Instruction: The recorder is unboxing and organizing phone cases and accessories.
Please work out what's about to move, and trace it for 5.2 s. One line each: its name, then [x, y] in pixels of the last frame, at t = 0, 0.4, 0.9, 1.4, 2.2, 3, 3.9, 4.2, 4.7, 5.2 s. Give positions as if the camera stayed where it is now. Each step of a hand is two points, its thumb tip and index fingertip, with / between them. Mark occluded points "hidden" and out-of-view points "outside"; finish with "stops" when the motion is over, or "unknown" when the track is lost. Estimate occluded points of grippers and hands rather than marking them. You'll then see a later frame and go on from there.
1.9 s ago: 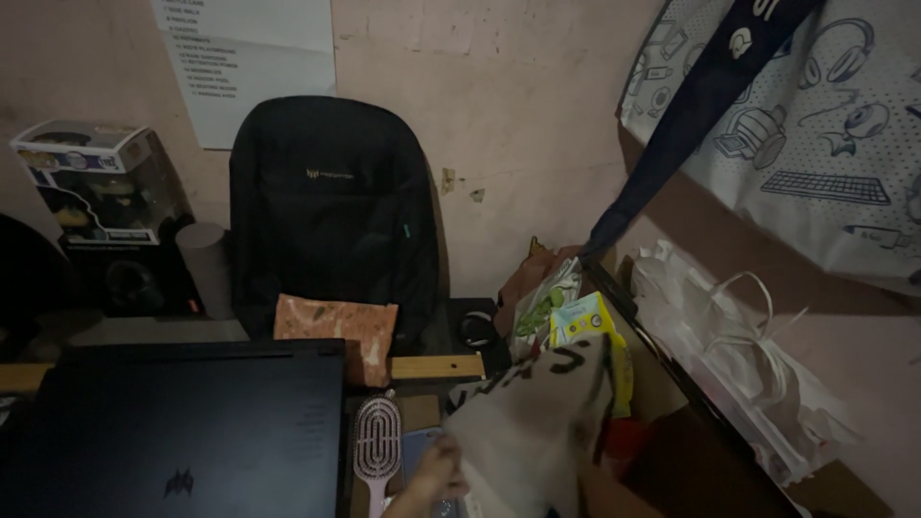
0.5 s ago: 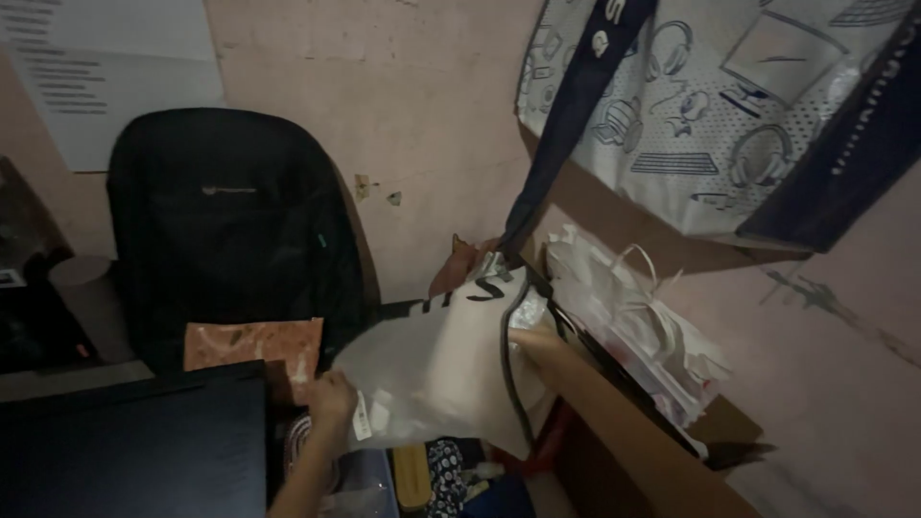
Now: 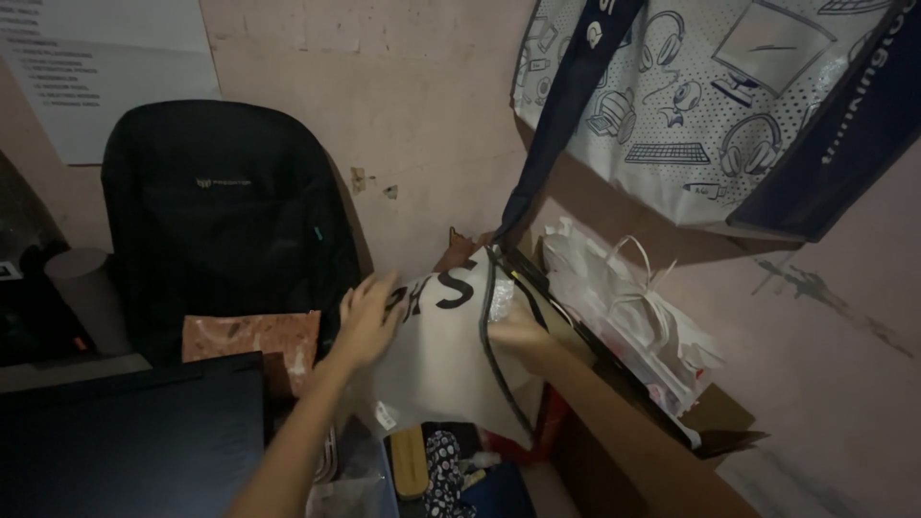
frosted SHEIN zip bag: [439, 353] [439, 364] [416, 357] [372, 325] [342, 301] stops
pink phone case in bubble wrap: [468, 338] [475, 340] [528, 287] [548, 285] [395, 461] [377, 475] [323, 458] [318, 454] [316, 461] [324, 465]
left hand: [397, 305]/[391, 274] [413, 309]/[412, 307] [362, 293]/[367, 299] [299, 293]/[298, 293] [286, 302]/[267, 287] [361, 405]/[359, 398] [334, 441]/[316, 445] [313, 434]/[306, 449] [300, 448]/[284, 458] [303, 456]/[290, 460]
right hand: [475, 328]/[478, 309] [487, 337]/[483, 316] [549, 306]/[526, 295] [577, 290]/[573, 293] [402, 450]/[405, 453] [412, 456]/[440, 443] [394, 459]/[382, 451] [423, 479]/[442, 465] [425, 462]/[425, 461] [436, 427]/[435, 435]

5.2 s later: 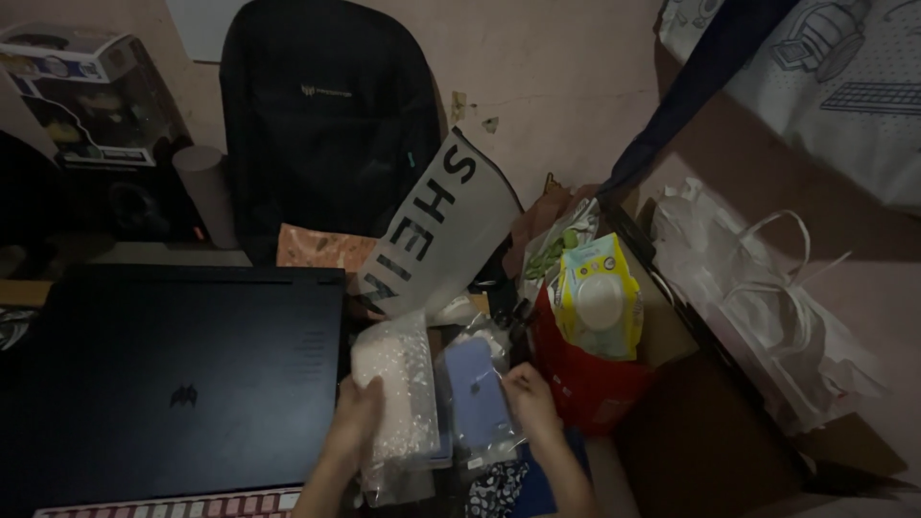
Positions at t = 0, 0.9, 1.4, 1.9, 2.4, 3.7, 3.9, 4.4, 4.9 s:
pink phone case in bubble wrap: [396, 391] [412, 395] [414, 404] [407, 419] [397, 440] stops
lavender phone case in clear packaging: [475, 391] hidden hidden [432, 429] stops
green phone case in clear packaging: hidden [456, 400] [468, 379] [498, 342] [491, 340] [397, 341] [399, 345] [395, 352] [438, 379]
small packet with white accessory card: hidden hidden hidden hidden hidden [464, 385] [462, 384] [475, 360] [480, 355]
left hand: [376, 377]/[362, 376] [433, 399]/[410, 381] [423, 373]/[395, 366] [422, 355]/[412, 347] [456, 366]/[457, 359] [371, 356]/[377, 337] [368, 363]/[374, 346] [367, 367]/[372, 348] [411, 387]/[415, 370]
right hand: [507, 379]/[505, 387] [470, 408]/[467, 396] [494, 392]/[487, 390] [521, 364]/[521, 357] [515, 358]/[513, 345] [499, 399]/[514, 374] [482, 399]/[506, 372] [495, 362]/[492, 363] [508, 360]/[504, 352]

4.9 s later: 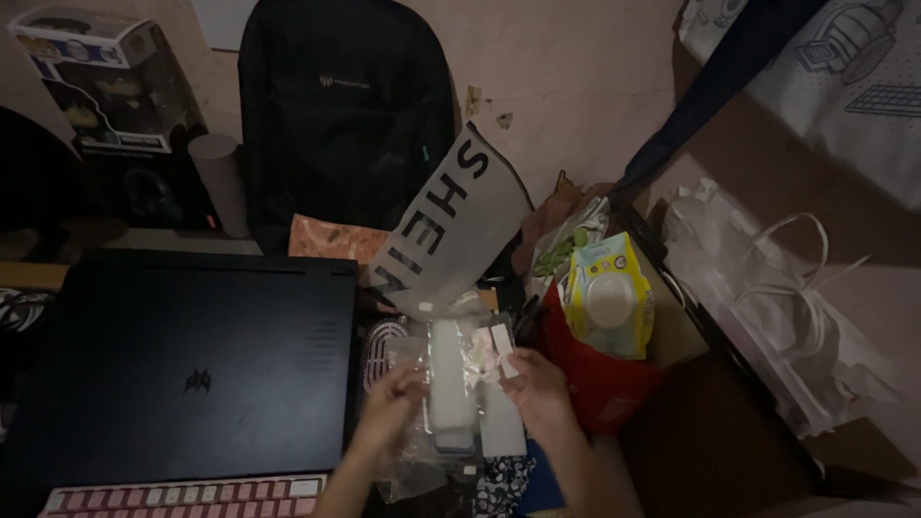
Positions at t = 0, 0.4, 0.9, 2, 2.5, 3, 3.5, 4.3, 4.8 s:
pink phone case in bubble wrap: [409, 371] [409, 371] [414, 398] [484, 392] [490, 396] [490, 403] [493, 404] hidden hidden
green phone case in clear packaging: [452, 374] [488, 387] [506, 401] hidden hidden hidden hidden hidden [514, 424]
small packet with white accessory card: [492, 353] [489, 380] [502, 401] hidden hidden hidden hidden hidden hidden
plain blue phone case: hidden hidden hidden [436, 410] [436, 410] [436, 410] [440, 400] [444, 348] [464, 359]
empty clear plastic sleeve: hidden hidden hidden [440, 490] [428, 416] [472, 389] [493, 378] [482, 401] [430, 349]
left hand: [425, 381]/[428, 365] [455, 398]/[458, 378] [410, 407]/[393, 376] [417, 448]/[414, 422] [401, 380]/[400, 385] [441, 341]/[446, 339] [420, 422]/[422, 417] [409, 359]/[400, 346] [457, 393]/[491, 390]
right hand: [520, 359]/[516, 350] [503, 374]/[508, 375] [520, 390]/[523, 380] [506, 384]/[509, 377] [508, 386]/[526, 380] [480, 375]/[496, 364] [525, 364]/[527, 368] [498, 375]/[505, 369] [522, 348]/[503, 369]

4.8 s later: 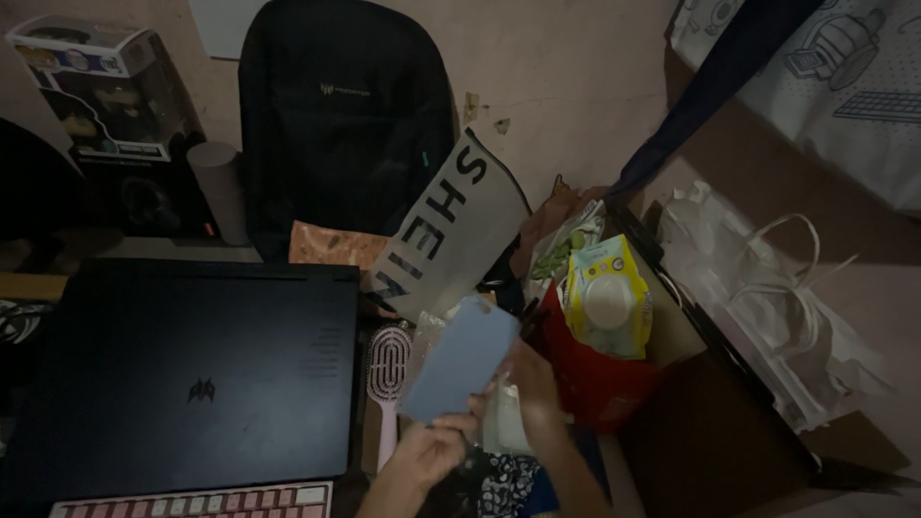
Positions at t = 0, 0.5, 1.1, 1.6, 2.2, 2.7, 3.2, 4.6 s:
plain blue phone case: [460, 361] [468, 357] [468, 331] [510, 358] [525, 364] [479, 394] [473, 414] [473, 414]
empty clear plastic sleeve: [427, 353] [427, 353] [427, 353] [427, 364] [428, 369] [441, 371] [459, 378] [477, 367]
left hand: [454, 396]/[488, 392] [459, 384]/[498, 392] [464, 365]/[452, 333] [424, 399]/[421, 360] [417, 351]/[421, 352] [445, 360]/[435, 352] [448, 353]/[454, 350] [478, 383]/[480, 370]
right hand: [518, 350]/[500, 371] [512, 341]/[502, 333] [482, 317]/[477, 309] [528, 357]/[535, 354] [548, 368]/[555, 357] [503, 386]/[500, 371] [499, 353]/[486, 350] [518, 338]/[499, 348]

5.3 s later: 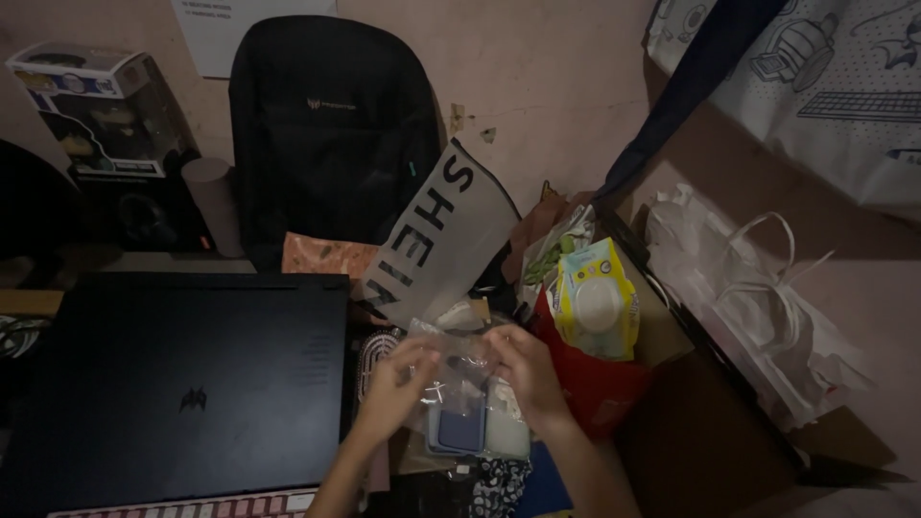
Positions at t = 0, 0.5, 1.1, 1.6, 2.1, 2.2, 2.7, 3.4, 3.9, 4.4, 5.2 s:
plain blue phone case: [462, 413] [462, 413] [450, 400] [487, 357] [454, 389] [455, 395] [447, 377] [441, 372] [462, 361] [475, 358] [482, 348]
empty clear plastic sleeve: [452, 377] [445, 374] [411, 358] [426, 370] [422, 361] stops
dark floral patterned cloth: [501, 486] [501, 486] [501, 486] [501, 486] [501, 486] [501, 486] [518, 485] [450, 370] [462, 373] [480, 378] [514, 330]
left hand: [440, 359]/[442, 358] [411, 351]/[426, 341] [392, 361]/[388, 330] [408, 382]/[406, 350] [457, 352]/[459, 359] [450, 351]/[473, 374] [422, 338]/[474, 354] [427, 352]/[457, 353] [441, 333]/[488, 348] [453, 322]/[504, 335] [486, 327]/[457, 303]
right hand: [496, 334]/[486, 344] [501, 331]/[482, 345] [468, 417]/[477, 398] [513, 369]/[511, 359] [469, 401]/[472, 387] [506, 402]/[510, 393] [529, 466]/[533, 472] [445, 377]/[463, 348] [464, 379]/[474, 352] [483, 380]/[488, 348] [492, 339]/[500, 325]

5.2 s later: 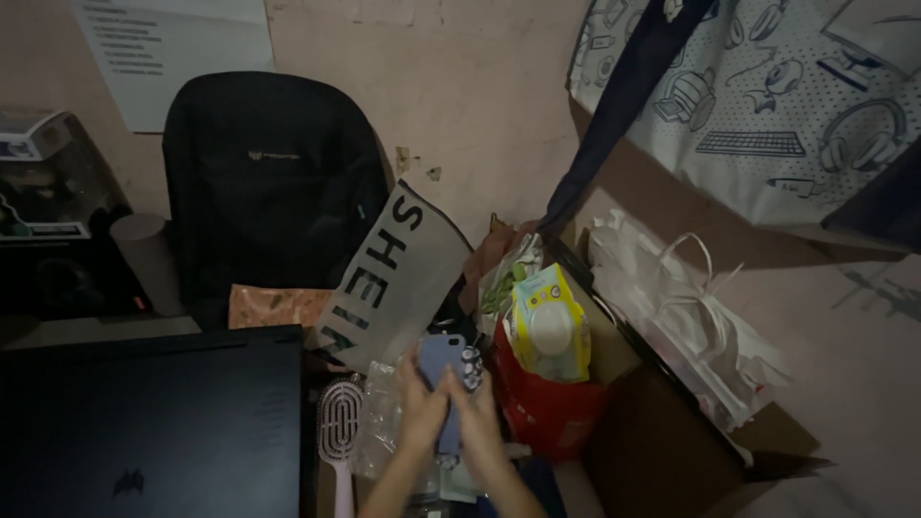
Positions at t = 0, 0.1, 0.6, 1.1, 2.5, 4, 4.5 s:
plain blue phone case: [443, 388] [447, 391] [445, 396] [433, 410] [427, 400] [392, 449] outside
dark floral patterned cloth: [471, 368] [479, 364] [451, 364] [436, 361] [430, 361] [403, 503] [471, 515]
left hand: [447, 365]/[417, 343] [444, 372]/[419, 354] [429, 369]/[454, 374] [417, 371]/[449, 387] [405, 365]/[439, 377] [359, 409]/[405, 420] outside
right hand: [454, 376]/[462, 361] [466, 370]/[463, 364] [456, 378]/[467, 347] [449, 371]/[446, 350] [430, 380]/[432, 358] [419, 513]/[407, 497] [488, 463]/[492, 453]

